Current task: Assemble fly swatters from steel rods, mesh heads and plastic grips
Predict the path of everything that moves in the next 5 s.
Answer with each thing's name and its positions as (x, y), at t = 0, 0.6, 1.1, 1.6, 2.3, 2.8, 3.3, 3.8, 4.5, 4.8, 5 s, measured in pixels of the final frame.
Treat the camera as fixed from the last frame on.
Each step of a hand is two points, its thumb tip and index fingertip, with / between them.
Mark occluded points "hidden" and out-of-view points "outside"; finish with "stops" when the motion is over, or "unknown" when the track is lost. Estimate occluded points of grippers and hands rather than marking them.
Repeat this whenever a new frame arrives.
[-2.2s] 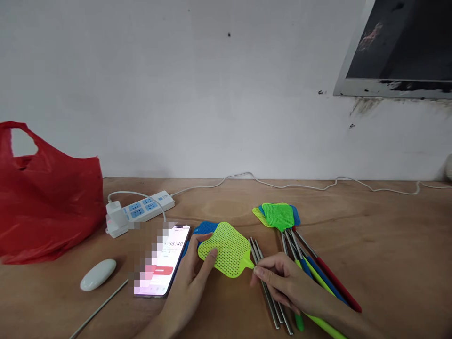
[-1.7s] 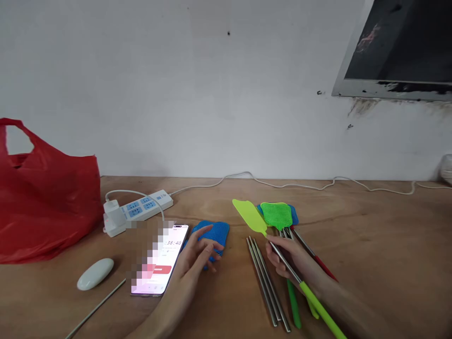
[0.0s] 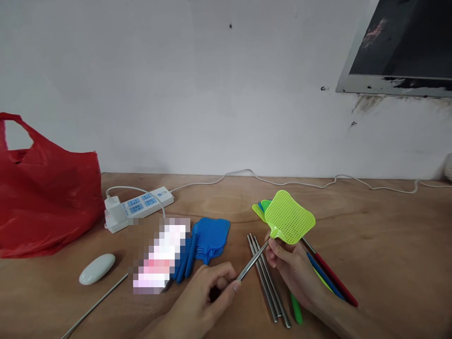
lime green fly swatter: (268, 242) (272, 236) (277, 231) (272, 242) (290, 237) (279, 233) (281, 240) (279, 238) (277, 242) (275, 242) (270, 241)
left hand: (244, 281)/(230, 299) (244, 274)/(233, 293) (240, 275)/(226, 299) (238, 275)/(229, 297) (246, 278)/(230, 300) (246, 284)/(228, 306) (246, 276)/(232, 308) (241, 280)/(228, 305) (238, 281)/(226, 303) (236, 282)/(227, 301) (234, 284)/(227, 300)
right hand: (267, 241)/(268, 242) (277, 228)/(278, 233) (280, 225)/(281, 231) (264, 242)/(267, 251) (278, 232)/(270, 239) (262, 243)/(254, 247) (267, 229)/(266, 224) (273, 237)/(274, 219) (274, 241)/(272, 237) (271, 240)/(271, 244) (267, 252)/(271, 260)

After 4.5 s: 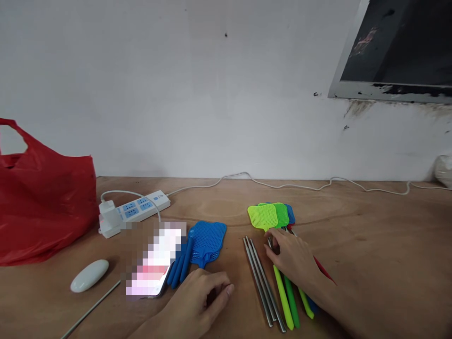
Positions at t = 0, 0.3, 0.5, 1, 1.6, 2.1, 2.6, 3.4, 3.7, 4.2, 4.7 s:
lime green fly swatter: (270, 245) (268, 245) (262, 245) (261, 249) stops
steel rod: (268, 284) (268, 284) (268, 284) (270, 283) (270, 272) (270, 261) (262, 246) (249, 250) (244, 257) (245, 263) (251, 256)
blue plastic grip: (186, 261) (186, 261) (186, 261) (191, 257) (197, 253) (212, 264) (223, 278) (210, 280) (210, 279) (213, 284) (212, 285)
left hand: (233, 285)/(221, 309) (231, 287)/(222, 306) (229, 288)/(222, 306) (204, 261)/(210, 263) (183, 262)/(205, 245) (211, 269)/(226, 252) (232, 277)/(236, 276) (230, 269)/(230, 274) (232, 269)/(229, 284) (234, 275)/(226, 295) (235, 274)/(220, 300)
right hand: (270, 244)/(268, 240) (267, 244)/(267, 247) (263, 256)/(267, 264) (265, 266)/(270, 271) (266, 257)/(273, 262) (264, 242)/(270, 250) (265, 236)/(265, 239) (269, 231)/(264, 237) (258, 242)/(257, 248) (251, 253)/(252, 259) (261, 241)/(263, 249)

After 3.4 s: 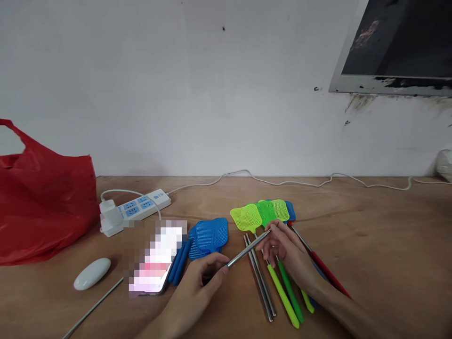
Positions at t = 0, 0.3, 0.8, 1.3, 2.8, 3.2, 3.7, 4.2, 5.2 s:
steel rod: (249, 248) (244, 254) (245, 261) (252, 253) (282, 264) (281, 265) (278, 268) (278, 270) (271, 288)
blue plastic grip: (210, 277) (211, 277) (214, 282) (213, 282) (305, 313) (307, 315) (311, 314) (309, 316) (318, 322)
blue mesh swatter head: (211, 233) (211, 233) (211, 233) (211, 233) (218, 239) (219, 240) (220, 245) (220, 248) (220, 244)
left hand: (231, 266)/(230, 271) (232, 266)/(230, 281) (235, 272)/(227, 292) (236, 271)/(221, 296) (218, 258)/(214, 232) (220, 260)/(215, 235) (221, 268)/(215, 241) (220, 274)/(215, 242) (226, 264)/(215, 235)
right hand: (269, 228)/(265, 234) (258, 239)/(257, 245) (251, 250)/(253, 256) (262, 238)/(264, 246) (265, 226)/(263, 242) (263, 230)/(262, 247) (259, 238)/(254, 248) (257, 240)/(252, 251) (245, 269)/(244, 296)

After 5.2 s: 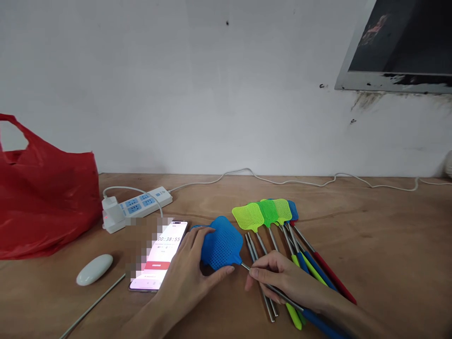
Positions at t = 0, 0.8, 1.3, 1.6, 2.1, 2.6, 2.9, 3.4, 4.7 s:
steel rod: (273, 288) (273, 285) (272, 274) (273, 277) (277, 287) (276, 283) (270, 268) (283, 244) (275, 239)
blue plastic grip: (323, 324) (320, 322) (323, 314) (322, 316) (324, 323) (319, 320) (304, 313) (311, 298) (312, 318)
blue mesh swatter head: (222, 242) (220, 240) (217, 235) (219, 237) (224, 245) (226, 239) (236, 218) (263, 197) (263, 215)
blue mesh swatter head: (205, 243) (205, 243) (205, 243) (205, 243) (205, 243) (205, 243) (205, 243) (220, 239) (230, 247)
left hand: (228, 263)/(216, 233) (209, 238)/(209, 223) (209, 233)/(205, 217) (211, 236)/(207, 219) (218, 243)/(213, 223) (214, 236)/(213, 219) (206, 230)/(206, 220) (220, 260)/(227, 260) (220, 266)/(233, 259)
right hand: (247, 268)/(246, 295) (247, 263)/(247, 286) (254, 267)/(251, 259) (253, 268)/(266, 262) (248, 271)/(267, 272) (249, 266)/(263, 264) (255, 250)/(254, 253) (269, 229)/(264, 224) (262, 257)/(263, 260)

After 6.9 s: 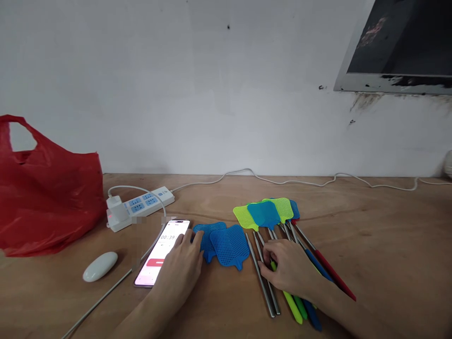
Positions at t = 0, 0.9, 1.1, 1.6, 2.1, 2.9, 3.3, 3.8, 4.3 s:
steel rod: (266, 275) (266, 275) (267, 273) (268, 275) (279, 246) (262, 248) (262, 246) (260, 244) (250, 256)
blue plastic grip: hidden (191, 286) (192, 297) (221, 271) (227, 270) (223, 278) (219, 279) (217, 280) (215, 282)
left hand: (196, 249)/(203, 239) (190, 254)/(197, 245) (194, 259)/(202, 244) (221, 279)/(233, 265) (238, 278)/(239, 268) (241, 271)/(237, 277) (238, 266)/(235, 273) (236, 264)/(232, 271) (235, 265)/(229, 273)
right hand: (264, 263)/(270, 268) (264, 261)/(270, 267) (265, 263)/(270, 268) (264, 264)/(269, 269) (271, 236)/(280, 244) (265, 234)/(258, 246) (264, 239)/(254, 245) (279, 227)/(271, 230) (260, 249)/(253, 253)

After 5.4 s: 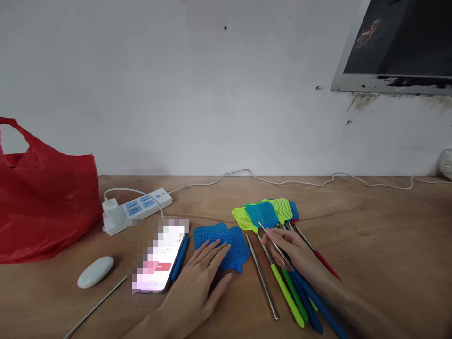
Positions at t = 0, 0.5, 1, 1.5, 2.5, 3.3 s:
steel rod: (276, 247) (274, 257) (274, 279) (272, 282) (274, 281) (277, 282)
blue plastic grip: (321, 307) (322, 310) (332, 318) (332, 320) stops
blue mesh swatter head: (231, 249) (230, 256) (228, 244) (225, 245) (222, 242) (223, 241)
left hand: (229, 275)/(236, 250) (229, 277)/(224, 242) (228, 264)/(219, 237) (226, 260)/(217, 237) (212, 242)/(211, 228) (211, 241)/(207, 230)
right hand: (267, 228)/(263, 246) (260, 236)/(258, 258) (253, 265)/(253, 286) (250, 270)/(251, 290) (247, 270)/(271, 289) (248, 272)/(263, 285)

